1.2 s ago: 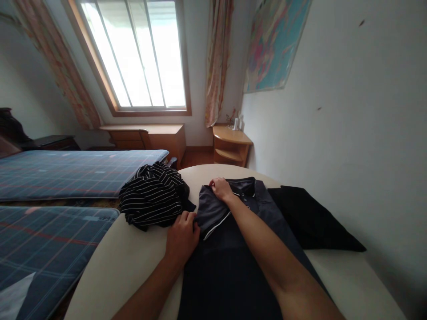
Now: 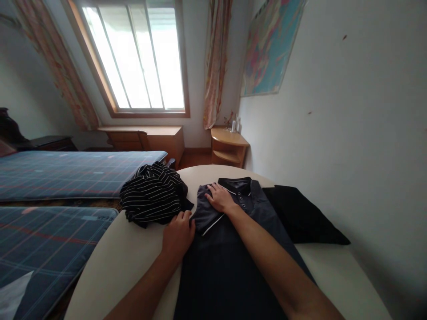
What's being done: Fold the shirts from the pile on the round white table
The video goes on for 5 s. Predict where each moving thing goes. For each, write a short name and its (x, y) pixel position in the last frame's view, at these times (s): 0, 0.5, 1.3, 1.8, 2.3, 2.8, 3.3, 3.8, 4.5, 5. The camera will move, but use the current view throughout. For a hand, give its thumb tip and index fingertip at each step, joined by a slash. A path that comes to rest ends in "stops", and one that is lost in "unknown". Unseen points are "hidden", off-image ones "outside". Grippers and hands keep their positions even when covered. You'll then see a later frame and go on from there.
navy polo shirt: (235, 244) (235, 247) (237, 246) (238, 246) (241, 248) (248, 250) (254, 252) (248, 253) (247, 250) (245, 254)
left hand: (191, 220)/(192, 217) (189, 221)/(187, 224) (190, 221)/(188, 222) (197, 221)/(196, 223) (203, 224)/(202, 225) (227, 217)/(227, 218) (242, 227)/(244, 219) (234, 231)/(230, 212) (228, 239)/(226, 232) (208, 278)/(211, 256)
right hand: (205, 194)/(207, 186) (199, 202)/(199, 193) (190, 200)/(196, 189) (197, 201)/(199, 189) (206, 197)/(201, 186) (221, 189)/(216, 180) (235, 194)/(230, 187) (241, 224)/(242, 207) (241, 215)/(237, 202) (239, 212)/(231, 205)

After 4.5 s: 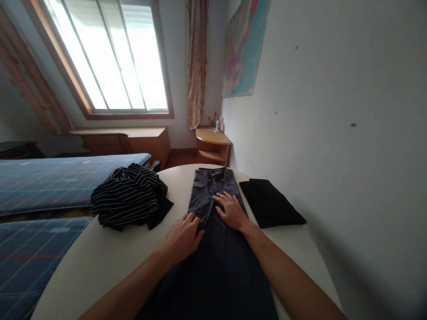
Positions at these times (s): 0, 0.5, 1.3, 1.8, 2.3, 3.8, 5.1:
left hand: (202, 230)/(202, 224) (180, 266)/(185, 246) (187, 246)/(197, 237) (186, 231)/(192, 220) (181, 231)/(190, 222) (184, 235)/(190, 222) (184, 236)/(190, 223)
right hand: (217, 207)/(213, 196) (215, 205)/(208, 199) (214, 214)/(210, 204) (211, 210)/(211, 199) outside/(165, 314) outside outside

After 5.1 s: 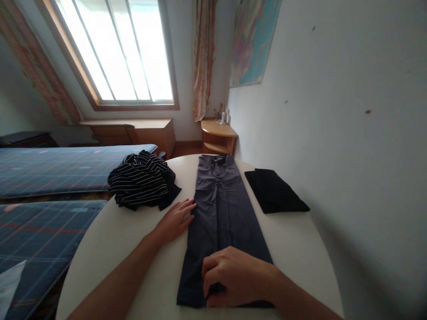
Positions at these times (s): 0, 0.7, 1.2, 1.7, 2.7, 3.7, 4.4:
navy polo shirt: (223, 220) (224, 221) (223, 220) (223, 218) (219, 213) (220, 210) (218, 207)
left hand: (193, 216)/(198, 205) (192, 216)/(198, 205) (192, 213)/(198, 204) (204, 248)/(205, 240) (223, 281)/(220, 274) (218, 277)/(227, 235) (218, 259)/(228, 242)
right hand: (210, 307)/(208, 299) (222, 260)/(198, 251) (198, 290)/(203, 285) (205, 277)/(207, 278) (207, 172)/(210, 174) (201, 168)/(200, 171) (202, 163)/(202, 164)

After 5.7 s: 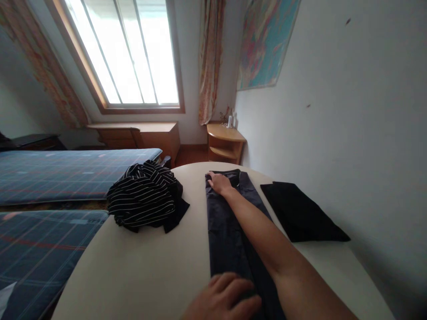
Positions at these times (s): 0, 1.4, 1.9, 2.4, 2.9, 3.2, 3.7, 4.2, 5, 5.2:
navy polo shirt: (237, 238) (239, 240) (241, 249) (242, 253) (240, 247) (240, 248) (239, 246) (239, 246) (242, 254) (243, 258)
left hand: outside/(256, 292) outside/(264, 309) outside/(259, 296) (236, 303)/(244, 261) outside outside/(249, 319) outside outside outside/(269, 300) outside
right hand: (209, 181)/(208, 175) (200, 191)/(203, 193) (201, 199)/(203, 191) (226, 210)/(224, 199) (233, 201)/(232, 201) (232, 201)/(231, 201) (233, 199)/(232, 198) (233, 199)/(231, 199) (235, 206)/(236, 195) (239, 223)/(240, 209)

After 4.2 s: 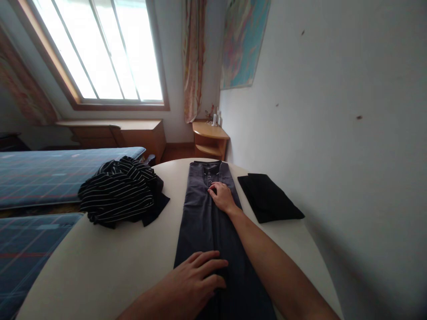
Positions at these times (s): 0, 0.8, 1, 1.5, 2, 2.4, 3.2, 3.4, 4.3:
navy polo shirt: (212, 229) (214, 235) (214, 238) stops
left hand: (209, 291)/(224, 288) (210, 313)/(230, 267) outside/(237, 285) outside outside outside outside outside outside
right hand: (210, 190)/(209, 190) (211, 195)/(213, 186) (214, 210)/(216, 198) (222, 231)/(217, 217) (223, 231)/(217, 217) (223, 231)/(217, 217) (221, 231)/(215, 218) (222, 231)/(216, 218) (212, 194)/(216, 192)

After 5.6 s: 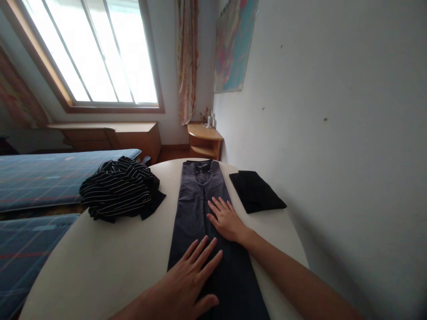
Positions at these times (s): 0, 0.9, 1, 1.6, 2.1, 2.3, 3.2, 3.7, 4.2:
navy polo shirt: (207, 228) (206, 230) (206, 227) (202, 217) (201, 219) (202, 220) (200, 217) stops
left hand: (214, 303)/(224, 255) (197, 205)/(195, 189) (196, 202)/(194, 187) (194, 188)/(190, 178) (198, 229)/(197, 211) (196, 235)/(198, 216) (194, 297)/(203, 239) (195, 296)/(203, 260) (195, 286)/(200, 281)
right hand: (208, 216)/(208, 203) (205, 198)/(210, 187) (203, 195)/(209, 185) (201, 184)/(203, 177) (199, 225)/(201, 209) (201, 248)/(200, 224) (215, 291)/(215, 287) (214, 295)/(211, 287) (207, 292)/(208, 280)

